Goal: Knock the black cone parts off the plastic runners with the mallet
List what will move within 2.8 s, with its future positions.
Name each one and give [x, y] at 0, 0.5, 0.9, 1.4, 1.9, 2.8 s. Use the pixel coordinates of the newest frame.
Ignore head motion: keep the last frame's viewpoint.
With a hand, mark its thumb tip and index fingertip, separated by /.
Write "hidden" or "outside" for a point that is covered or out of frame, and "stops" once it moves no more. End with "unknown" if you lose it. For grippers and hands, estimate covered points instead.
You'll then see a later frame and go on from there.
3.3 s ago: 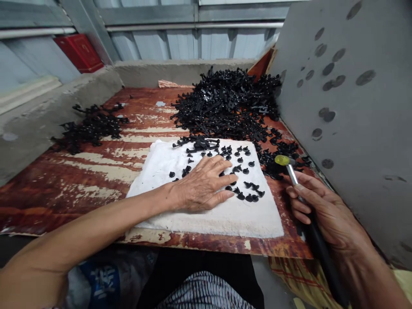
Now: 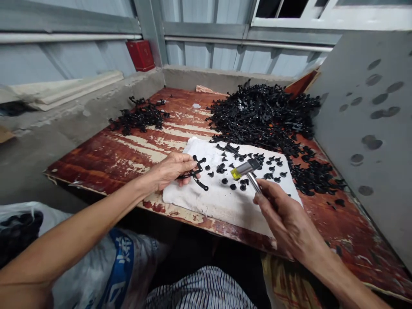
yellow-faced mallet with black handle: [257, 188] [231, 169] [239, 173] [246, 182] [240, 183] [244, 186]
black plastic runner: [195, 173] [195, 177] [198, 178] [201, 185] [199, 187] [197, 187]
left hand: [205, 165]/[196, 171] [200, 171]/[197, 175] [202, 171]/[199, 175] [207, 177]/[203, 182] stops
right hand: [255, 195]/[248, 188] [235, 173]/[229, 173] [244, 178]/[236, 168] [249, 187]/[241, 176] [249, 192]/[237, 178] [251, 195]/[241, 180]

